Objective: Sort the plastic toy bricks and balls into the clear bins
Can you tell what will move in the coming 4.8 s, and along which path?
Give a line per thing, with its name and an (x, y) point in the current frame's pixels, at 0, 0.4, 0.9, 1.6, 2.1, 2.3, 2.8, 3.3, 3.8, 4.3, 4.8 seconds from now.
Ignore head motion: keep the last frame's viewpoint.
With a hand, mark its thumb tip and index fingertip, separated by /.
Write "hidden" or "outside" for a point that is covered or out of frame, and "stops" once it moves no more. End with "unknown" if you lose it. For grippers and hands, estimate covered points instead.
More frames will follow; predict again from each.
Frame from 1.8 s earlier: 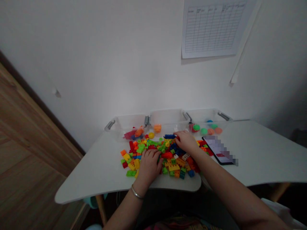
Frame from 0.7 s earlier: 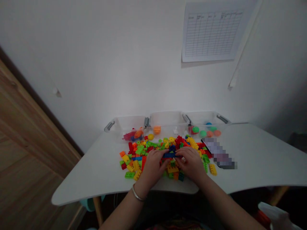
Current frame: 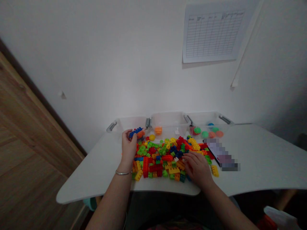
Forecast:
long blue toy brick: (135, 132) (131, 123) (134, 126) (137, 129) stops
red toy brick: (181, 141) (181, 141) (181, 141) (181, 141) (181, 141) (181, 141) (181, 141) (180, 139) (181, 139) (169, 133) (125, 120)
left hand: (135, 133)/(132, 129) (132, 125)/(130, 119) (137, 126)/(137, 121) (139, 129)/(137, 121) (174, 162)/(177, 155) (174, 159)/(177, 153) (182, 153)/(184, 144) (180, 144)/(182, 144) (177, 141)/(178, 142) (163, 140)/(164, 139) (126, 126)/(125, 123)
right hand: (186, 161)/(182, 157) (187, 166)/(183, 161) (183, 166)/(180, 162) (182, 164)/(180, 161) stops

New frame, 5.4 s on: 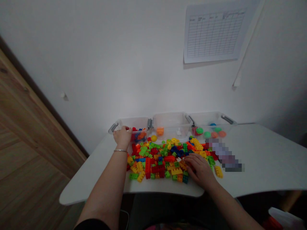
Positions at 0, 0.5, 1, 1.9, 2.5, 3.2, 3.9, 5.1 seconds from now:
green and yellow toy brick piece: (164, 150) (164, 150) (164, 151) (165, 152) (162, 149) (132, 126) (132, 122) (135, 129)
left hand: (130, 128)/(128, 130) (134, 129)/(129, 124) (168, 157)/(170, 150) (165, 156)/(164, 153) (162, 153)/(161, 152) (135, 132)/(132, 129) (132, 127)/(134, 125) (154, 130)/(155, 126)

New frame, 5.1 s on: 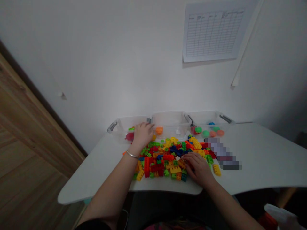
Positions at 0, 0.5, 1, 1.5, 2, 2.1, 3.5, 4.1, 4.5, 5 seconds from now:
dark blue toy brick cluster: (177, 151) (177, 151) (177, 151) (179, 151) (178, 151) (178, 151) (122, 127) (122, 133) (122, 137) (122, 137)
left hand: (153, 130)/(154, 125) (175, 156)/(177, 155) (174, 153)/(177, 152) (175, 153)/(176, 152) (176, 149)/(176, 150) (175, 148)/(176, 149) (131, 131)/(122, 127) (133, 131)/(126, 127) (156, 154)/(153, 142) (165, 163)/(163, 151)

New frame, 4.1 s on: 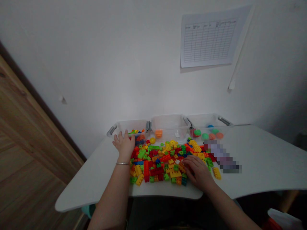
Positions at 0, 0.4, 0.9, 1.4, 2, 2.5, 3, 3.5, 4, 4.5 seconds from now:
lime green toy brick: (157, 148) (157, 148) (157, 148) (157, 148) (155, 148) (157, 132) (170, 128) (171, 132) (170, 136) (170, 136)
left hand: (132, 135)/(126, 131) (156, 157)/(152, 146) (164, 167)/(163, 154) (162, 166)/(164, 159) (162, 166)/(163, 163) stops
right hand: (187, 167)/(182, 163) (187, 167)/(182, 163) (186, 167)/(182, 163) (172, 150)/(169, 149) (159, 149)/(158, 148) (163, 135)/(162, 135) (174, 125)/(174, 127) (171, 126)/(175, 130) (172, 126)/(173, 128) (182, 137)/(180, 137)

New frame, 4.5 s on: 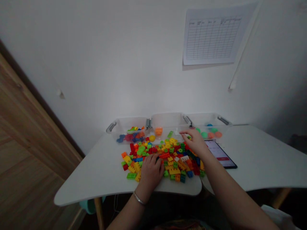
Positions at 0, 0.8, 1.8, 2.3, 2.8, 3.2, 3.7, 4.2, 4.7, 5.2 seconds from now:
yellow ball: (152, 138) (152, 138) (153, 138) (171, 135) (208, 120) (206, 122) hidden hidden hidden hidden
right hand: (182, 135)/(179, 135) (156, 142)/(151, 138) (153, 141)/(150, 139) (171, 139)/(173, 133) (206, 123)/(210, 117) (205, 125)/(208, 120) (203, 127)/(205, 122) (196, 142)/(198, 137) (193, 146)/(196, 143) (191, 144)/(192, 138)

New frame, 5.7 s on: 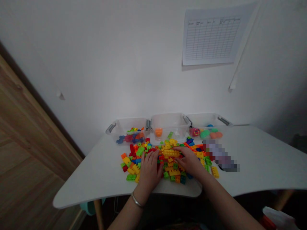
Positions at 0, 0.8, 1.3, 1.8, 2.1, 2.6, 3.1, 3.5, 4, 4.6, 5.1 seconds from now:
long yellow toy brick: (171, 153) (167, 153) (133, 127) (138, 124) (136, 125) (139, 127) (137, 129) stops
left hand: (160, 163)/(160, 151) (162, 158)/(165, 152) (132, 132)/(128, 128) (136, 127)/(136, 124) (134, 127)/(135, 121) (136, 126)/(136, 122) (147, 145)/(150, 139) (165, 167)/(168, 157) (162, 166)/(162, 154) (161, 166)/(163, 159) (161, 166)/(163, 160)
right hand: (176, 157)/(173, 149) (179, 159)/(176, 150) (188, 160)/(185, 154) (187, 161)/(185, 156) (187, 161)/(185, 156) (187, 161)/(184, 157) (187, 161)/(183, 157) (186, 161)/(183, 157) (185, 161)/(182, 157) (189, 157)/(186, 154) (184, 161)/(185, 155)

